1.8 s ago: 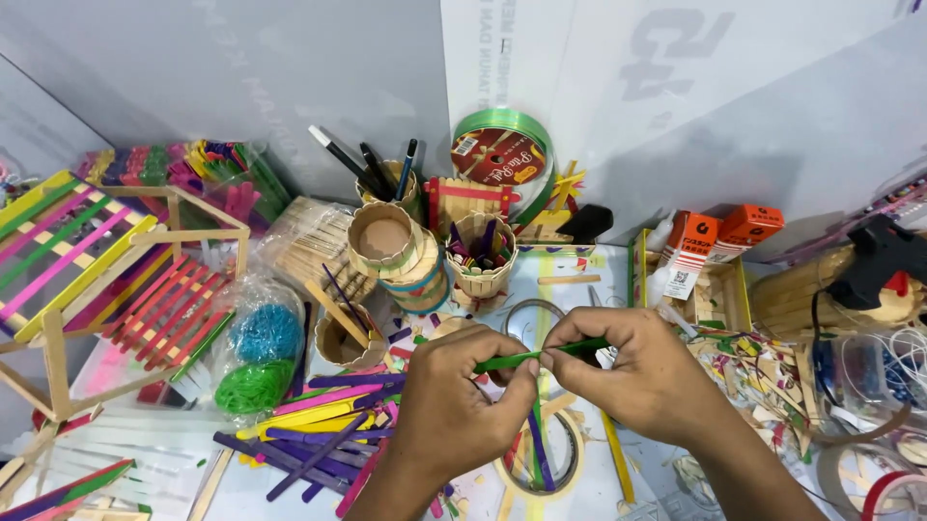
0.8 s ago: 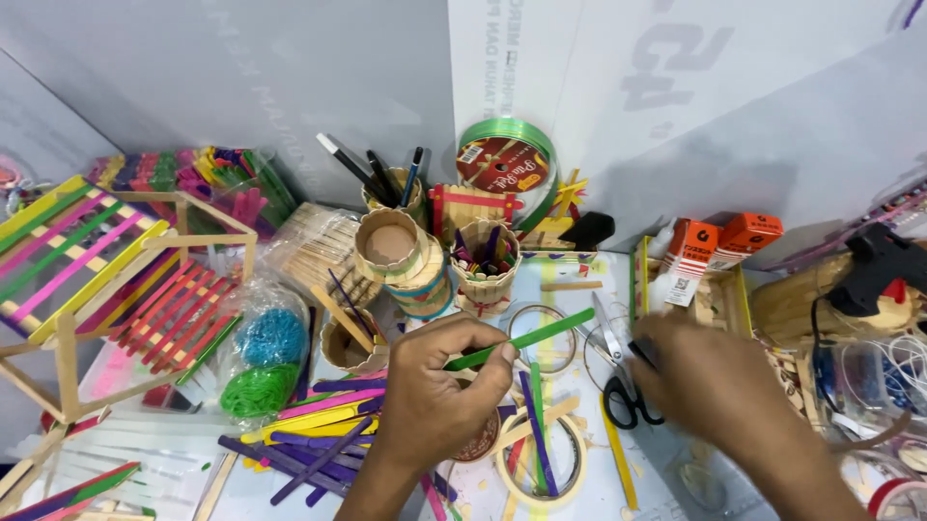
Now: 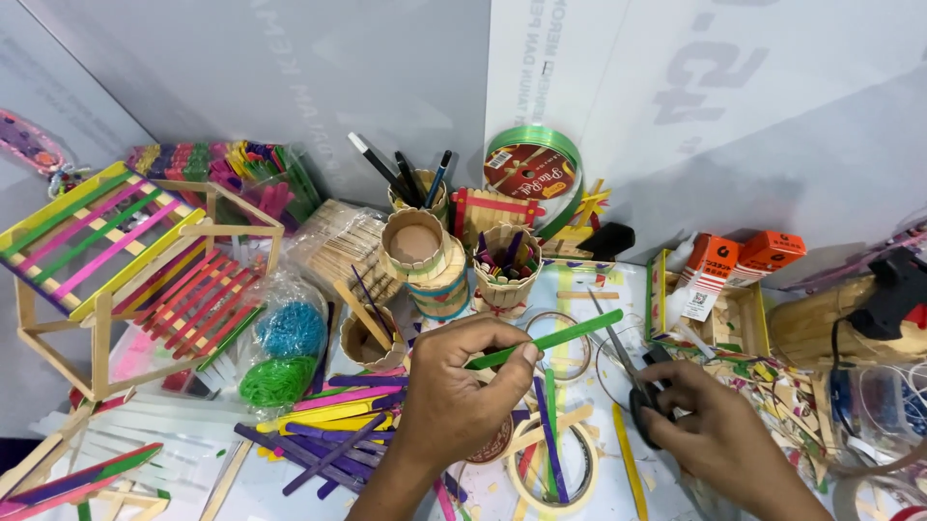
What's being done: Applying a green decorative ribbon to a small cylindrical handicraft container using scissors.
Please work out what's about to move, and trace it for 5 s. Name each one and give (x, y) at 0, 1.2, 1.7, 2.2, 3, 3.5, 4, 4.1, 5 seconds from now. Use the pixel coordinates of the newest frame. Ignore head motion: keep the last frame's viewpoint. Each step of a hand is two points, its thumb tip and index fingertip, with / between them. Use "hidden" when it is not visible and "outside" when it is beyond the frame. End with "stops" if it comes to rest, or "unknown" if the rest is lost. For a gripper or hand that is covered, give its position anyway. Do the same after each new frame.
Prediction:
green craft stick with pointed tip: (542, 342) (562, 353) (566, 352) (567, 352) (521, 376) (527, 347) (524, 323) (526, 323) (602, 300)
black-handled scissors: (633, 376) (578, 409) (581, 407) (581, 407) (583, 405) (628, 379) (651, 386) (650, 386) (650, 397)
small red patterned paper cup: (492, 439) (492, 439) (492, 439) (492, 439) (492, 439) (492, 439) (492, 439) (492, 439) (496, 418)
left hand: (533, 349)/(537, 358) (547, 357)/(548, 373) (554, 357)/(554, 374) (555, 358)/(554, 377) (559, 365)/(556, 386) (541, 342)/(552, 338) (533, 333)/(515, 283) (535, 337)/(510, 281) (506, 451)/(485, 426)
right hand: (645, 413)/(638, 381) (571, 460)/(565, 400) (576, 460)/(570, 401) (576, 461)/(574, 404) (580, 446)/(573, 398) (627, 421)/(618, 369) (671, 428)/(659, 392) (667, 430)/(659, 392) (608, 326)/(611, 318)

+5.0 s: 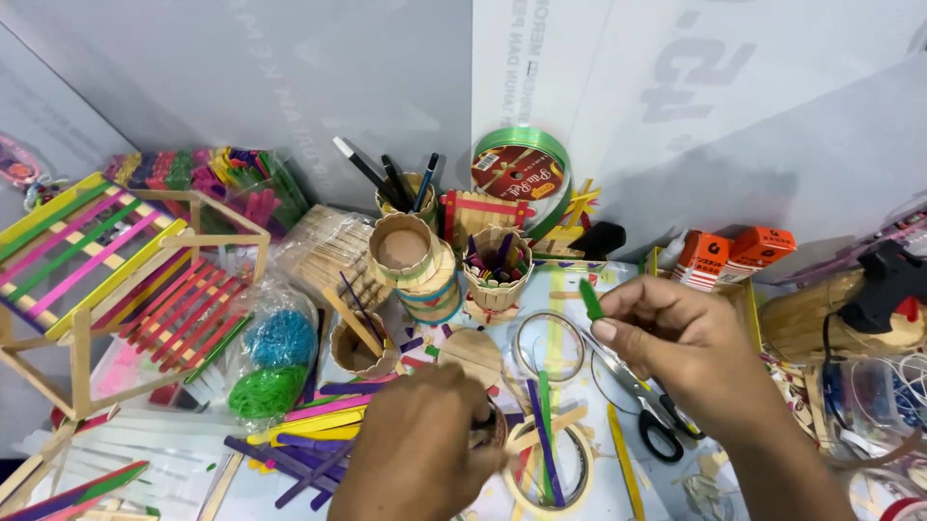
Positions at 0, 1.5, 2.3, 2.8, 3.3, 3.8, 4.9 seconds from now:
green craft stick with pointed tip: (592, 304) (543, 367) (540, 386) (536, 386) (553, 366) (597, 334) (577, 331)
small red patterned paper cup: (488, 426) (542, 382) (526, 377) (526, 363) (544, 338) (575, 308) (558, 317)
left hand: (499, 458)/(477, 434) (532, 372)/(523, 392) (526, 377)/(524, 387) (523, 371)/(514, 383) (511, 344)/(502, 320) (571, 358)/(561, 373) (557, 352)/(548, 380)
right hand: (599, 330)/(602, 322) (549, 375)/(527, 327) (537, 402)/(523, 334) (535, 390)/(526, 361) (551, 379)/(546, 302) (597, 340)/(604, 261) (585, 333)/(591, 267)

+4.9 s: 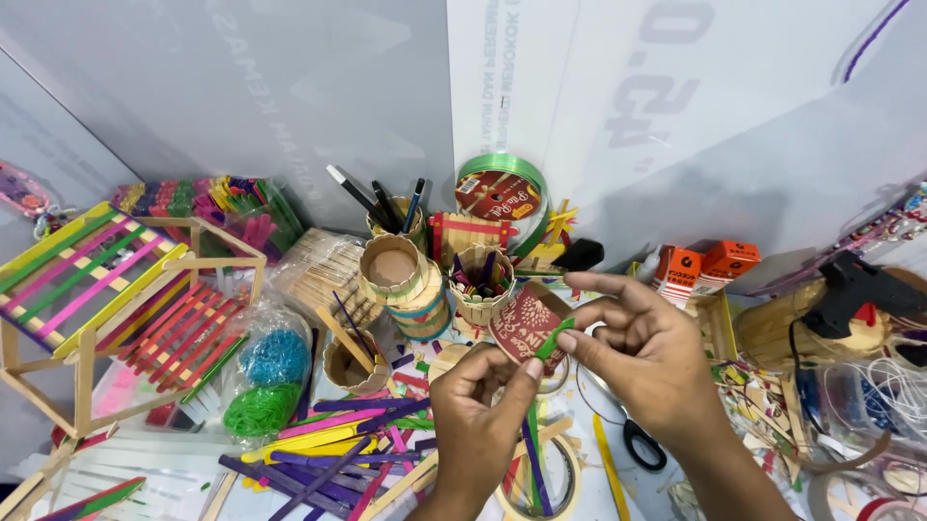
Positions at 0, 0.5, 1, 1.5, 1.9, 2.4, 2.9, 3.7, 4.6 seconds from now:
green craft stick with pointed tip: (553, 340) (552, 342) (541, 338) (434, 305) (413, 306) (436, 303) (437, 302) (496, 316) (511, 322)
short green craft stick piece: hidden hidden hidden hidden hidden hidden hidden (576, 294) (534, 307)
small red patterned paper cup: (532, 326) (521, 326) (523, 329) (430, 293) (410, 292) (430, 290) (431, 289) (485, 305) (491, 309)
left hand: (536, 361)/(528, 388) (538, 363)/(534, 373) (524, 359)/(527, 372) (426, 337)/(432, 332) (404, 332)/(405, 312) (428, 331)/(431, 322) (425, 328)/(434, 331) (480, 342)/(477, 380) (503, 347)/(512, 342)
right hand: (561, 342)/(564, 281) (560, 345)/(560, 283) (580, 326)/(576, 275) (612, 294)/(614, 278) (539, 299)/(538, 278) (522, 271)/(504, 277) (545, 247)/(538, 244) (595, 304)/(559, 284) (516, 332)/(511, 263)

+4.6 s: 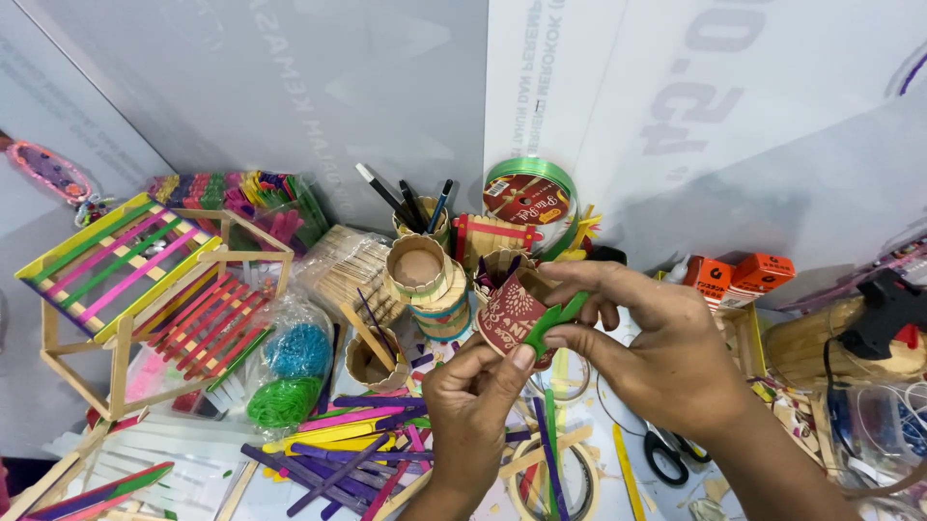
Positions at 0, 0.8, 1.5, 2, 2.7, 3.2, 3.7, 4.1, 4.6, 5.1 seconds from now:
green craft stick with pointed tip: (539, 329) (530, 327) (529, 332) (540, 333) (523, 320) (518, 323) (520, 321) (527, 326) (558, 349) (566, 359)
short green craft stick piece: (565, 316) (553, 317) (550, 319) (560, 320) (540, 316) (537, 318) (538, 317) (547, 322) (579, 350) (589, 358)
black-handled scissors: (660, 449) (660, 449) (660, 449) (660, 449) (660, 449) (660, 449) (654, 430) (671, 432) (733, 428) (710, 396)
small red patterned paper cup: (519, 314) (515, 317) (513, 313) (525, 317) (513, 309) (511, 308) (510, 307) (518, 314) (549, 333) (556, 342)
left hand: (530, 353)/(539, 349) (520, 347)/(531, 361) (510, 358)/(503, 403) (526, 358)/(520, 399) (513, 350)/(510, 383) (509, 351)/(510, 382) (510, 350)/(506, 387) (516, 354)/(518, 365) (543, 370)/(541, 377) (552, 378)/(548, 383)
right hand: (545, 339)/(544, 270) (541, 330)/(532, 274) (542, 325)/(549, 335) (549, 329)/(552, 340) (625, 321)/(613, 314) (684, 432)/(673, 415) (657, 469)/(654, 428) (676, 466)/(665, 427) (685, 492)/(670, 406) (668, 459)/(648, 388)

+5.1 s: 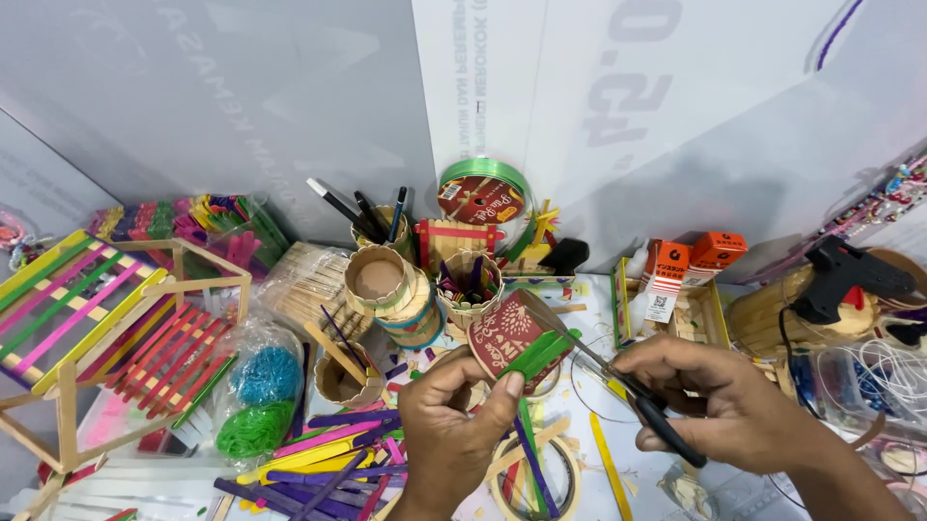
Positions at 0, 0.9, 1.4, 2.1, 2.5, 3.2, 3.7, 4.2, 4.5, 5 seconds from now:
green craft stick with pointed tip: (529, 355) (528, 355) (529, 353) (532, 357) (537, 359) (536, 358) (541, 358) (546, 350) (550, 369) (558, 407)
short green craft stick piece: (550, 352) (552, 351) (552, 351) (554, 355) (557, 359) (552, 361) (558, 361) (561, 352) (574, 347) (560, 329)
black-handled scissors: (629, 386) (618, 384) (615, 380) (616, 382) (619, 388) (617, 380) (650, 318) (618, 293) (635, 282) (611, 267)
small red patterned paper cup: (517, 339) (516, 339) (515, 339) (518, 342) (521, 345) (520, 346) (530, 344) (532, 343) (539, 357) (542, 400)
left hand: (516, 376)/(513, 381) (518, 375)/(515, 381) (517, 376)/(516, 379) (521, 379)/(522, 370) (523, 381)/(523, 368) (521, 379)/(520, 377) (527, 378)/(524, 384) (530, 376)/(534, 394) (529, 376)/(535, 394) (540, 403)/(544, 412)
right hand: (638, 442)/(615, 374) (636, 441)/(614, 374) (637, 439)/(614, 371) (648, 422)/(615, 367) (636, 443)/(614, 379) (639, 425)/(620, 367) (616, 372)/(631, 306) (583, 348)/(602, 290) (600, 339)/(619, 278) (587, 312)/(599, 261)

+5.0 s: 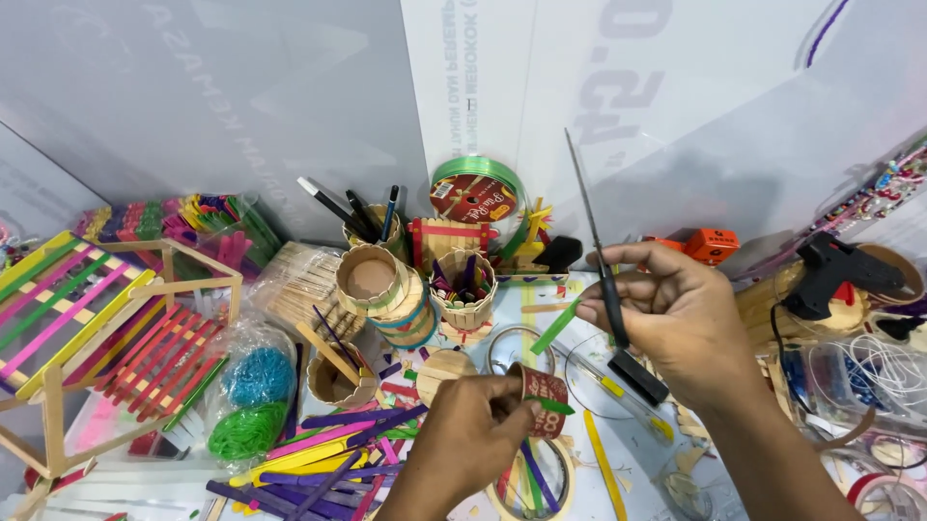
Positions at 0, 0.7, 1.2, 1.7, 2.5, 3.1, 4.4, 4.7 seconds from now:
short green craft stick piece: (555, 329) (502, 353) (486, 344) (486, 343) (493, 366) (501, 372) (489, 353) (489, 353)
black-handled scissors: (604, 269) (556, 318) (524, 396) (519, 391) (538, 359) (536, 359) (524, 395) (523, 393)
small red patterned paper cup: (537, 401) (513, 400) stops
left hand: (535, 404)/(539, 412) (501, 366)/(501, 355) (488, 363)/(483, 346) (487, 360)/(483, 346) (494, 364)/(486, 355) (500, 371)/(498, 355) (487, 363)/(486, 351) (488, 366)/(487, 352)
right hand: (582, 312)/(593, 260) (536, 369)/(544, 310) (515, 439)/(512, 386) (510, 437)/(510, 385) (514, 403)/(523, 353) (517, 401)/(519, 357) (520, 440)/(514, 386) (518, 444)/(514, 388)

